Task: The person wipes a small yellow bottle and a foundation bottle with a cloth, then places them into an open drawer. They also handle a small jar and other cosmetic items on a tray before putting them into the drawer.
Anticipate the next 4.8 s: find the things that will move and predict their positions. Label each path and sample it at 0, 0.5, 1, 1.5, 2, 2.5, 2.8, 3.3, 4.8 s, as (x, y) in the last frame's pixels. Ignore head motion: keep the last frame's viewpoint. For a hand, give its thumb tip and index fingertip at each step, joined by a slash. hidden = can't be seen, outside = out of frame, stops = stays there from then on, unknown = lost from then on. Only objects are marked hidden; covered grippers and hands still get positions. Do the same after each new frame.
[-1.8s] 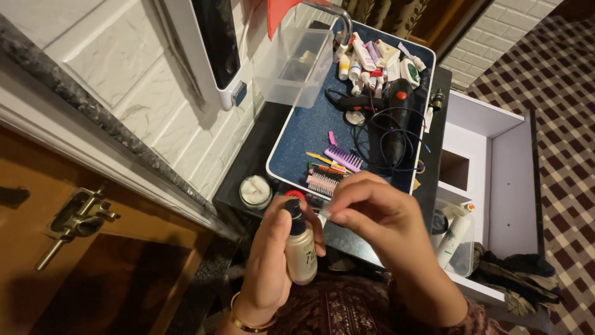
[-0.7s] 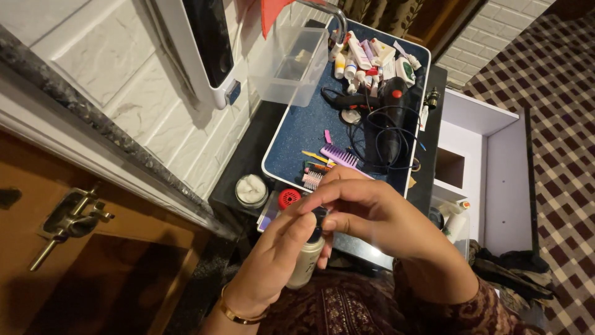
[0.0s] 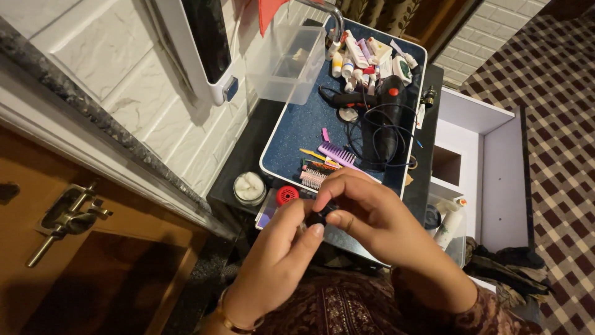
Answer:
foundation bottle with black pump: (310, 228) (311, 225) (317, 226) (314, 226) (317, 229) (333, 218) (329, 224) (329, 230) (327, 250)
small white cotton wad: hidden hidden (335, 204) hidden hidden hidden hidden hidden (362, 206)
left hand: (322, 231)/(325, 214) (323, 225)/(318, 201) (313, 217)/(313, 201) (330, 226)/(323, 187) (326, 230)/(331, 193) (340, 218)/(350, 181) (337, 228)/(342, 176) (341, 228)/(348, 182) (330, 216)/(346, 200)
right hand: (326, 222)/(320, 212) (326, 204)/(325, 202) (345, 206)/(344, 190) (333, 210)/(324, 195) (333, 214)/(327, 206) (345, 208)/(342, 197) (339, 207)/(336, 194) (349, 213)/(341, 201) (372, 208)/(366, 203)

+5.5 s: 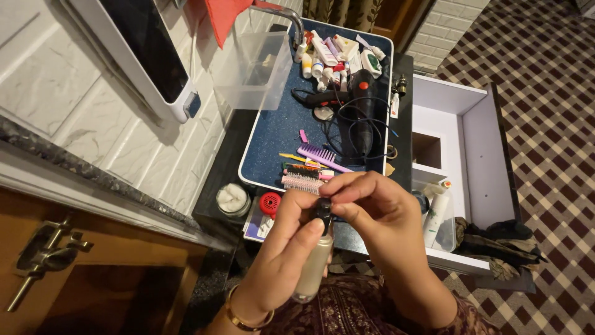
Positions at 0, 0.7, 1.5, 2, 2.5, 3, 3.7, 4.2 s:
foundation bottle with black pump: (315, 254) (315, 259) (302, 261) (303, 261) (306, 270) (303, 277) (305, 273) (310, 245)
small white cotton wad: (333, 206) (339, 204) (346, 203) (328, 206) (335, 221) hidden hidden hidden
left hand: (317, 225)/(326, 210) (315, 224)/(329, 203) (296, 215)/(319, 209) (296, 215)/(316, 211) (303, 223)/(323, 212) (318, 235)/(337, 232) (323, 237)/(330, 234) (334, 245)/(326, 230)
right hand: (333, 207)/(338, 200) (337, 215)/(338, 212) (354, 202)/(346, 194) (341, 208)/(340, 199) (341, 218)/(330, 186) (345, 250)/(326, 229) (340, 238)/(329, 223) (331, 229)/(328, 224)

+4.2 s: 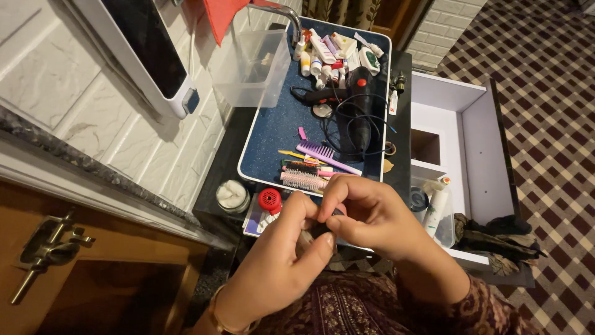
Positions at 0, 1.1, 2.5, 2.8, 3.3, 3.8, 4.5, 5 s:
foundation bottle with black pump: (309, 242) (300, 259) (315, 253) (311, 257) (301, 266) (299, 272) (266, 257) (263, 247)
small white cotton wad: hidden hidden hidden hidden hidden (350, 217) (311, 224) (302, 227)
left hand: (332, 241)/(324, 227) (299, 219)/(324, 207) (316, 225)/(322, 205) (314, 226)/(323, 210) (303, 224)/(315, 218) (294, 230)/(314, 215) (242, 224)/(260, 211) (237, 212)/(256, 200)
right hand: (329, 225)/(326, 221) (361, 197)/(356, 189) (334, 220)/(338, 208) (337, 220)/(339, 213) (338, 219)/(339, 219) (353, 218)/(359, 207) (316, 214)/(314, 210) (300, 273)/(294, 264)

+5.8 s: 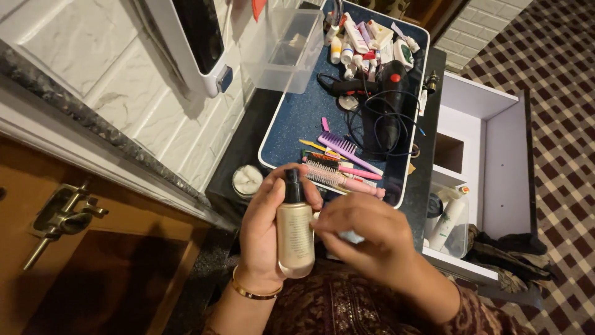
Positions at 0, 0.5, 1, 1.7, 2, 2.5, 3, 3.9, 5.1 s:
foundation bottle with black pump: (295, 228) (298, 229) (300, 211) (305, 202) (306, 203) (308, 205) (303, 205) (248, 206) (558, 244)
small white cotton wad: (316, 218) (309, 252) (315, 233) (322, 211) hidden hidden hidden hidden hidden
left hand: (274, 181)/(301, 169) (281, 183)/(304, 172) (280, 176)/(281, 168) (280, 183)/(301, 175) (282, 181)/(303, 174) (289, 181)/(307, 179) (284, 183)/(301, 185) (224, 188)/(243, 183) (568, 221)/(551, 219)
right hand: (322, 232)/(321, 221) (320, 269)/(318, 252) (327, 252)/(326, 248) (330, 220)/(329, 211) (323, 217)/(324, 205) (320, 235)/(328, 227) (323, 244)/(320, 231) (290, 183)/(289, 175) outside/(522, 237)

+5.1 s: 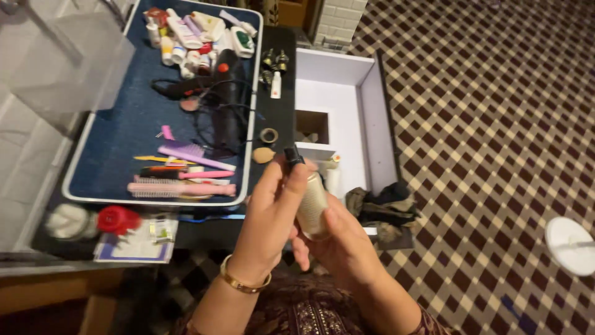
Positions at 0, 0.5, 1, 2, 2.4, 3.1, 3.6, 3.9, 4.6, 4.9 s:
foundation bottle with black pump: (311, 195) (452, 206) (486, 204) (473, 198) (468, 198) (469, 199) (464, 182) (456, 183) (431, 170) (389, 172)
left hand: (302, 171)/(307, 171) (448, 179)/(461, 175) (484, 176)/(492, 179) (466, 171)/(481, 175) (463, 172)/(476, 176) (464, 172)/(475, 177) (505, 194)/(462, 163) (455, 176)/(457, 154) (328, 186)/(316, 187) (308, 197)/(293, 188)
right hand: (332, 209)/(295, 196) (481, 222)/(414, 204) (517, 227)/(446, 200) (498, 215)/(442, 207) (490, 215)/(440, 208) (492, 211)/(441, 204) (467, 207)/(445, 176) (480, 215)/(464, 178) (434, 178)/(431, 161) (389, 179)/(392, 166)

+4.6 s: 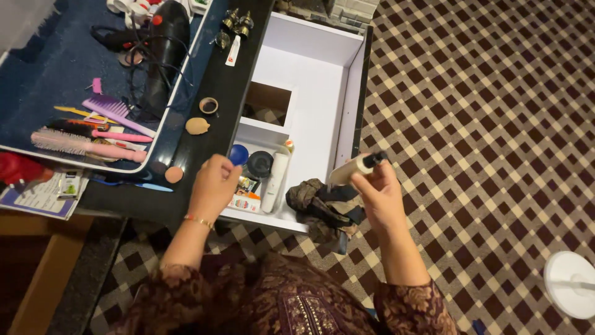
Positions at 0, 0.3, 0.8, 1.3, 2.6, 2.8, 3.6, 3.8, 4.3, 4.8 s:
foundation bottle with black pump: (354, 168) (330, 165) (320, 163) (318, 157) (390, 155) (422, 153) (386, 156) (380, 151) (383, 169) (374, 184)
small yellow bottle: (288, 147) (288, 147) (288, 147) (288, 147) (372, 136) (406, 140) (369, 148) (326, 190) (335, 224) (336, 228)
dark patterned cloth: (323, 212) (323, 212) (323, 212) (323, 212) (324, 205) (336, 217) (348, 136) stops
left hand: (239, 165)/(230, 164) (236, 175)/(221, 162) (234, 184)/(222, 168) (236, 189)/(223, 172) (341, 227)/(338, 209) (350, 219)/(351, 204) (366, 179)/(348, 154) (334, 200)/(321, 189) (327, 233)/(340, 222) (321, 232)/(340, 217)
right hand: (353, 177)/(359, 157) (327, 172)/(335, 159) (314, 167)/(324, 158) (309, 161)/(313, 149) (371, 159)/(375, 141) (402, 160)/(405, 140) (372, 174)/(363, 143) (366, 160)/(363, 140) (386, 173)/(377, 158) (373, 197)/(372, 176)

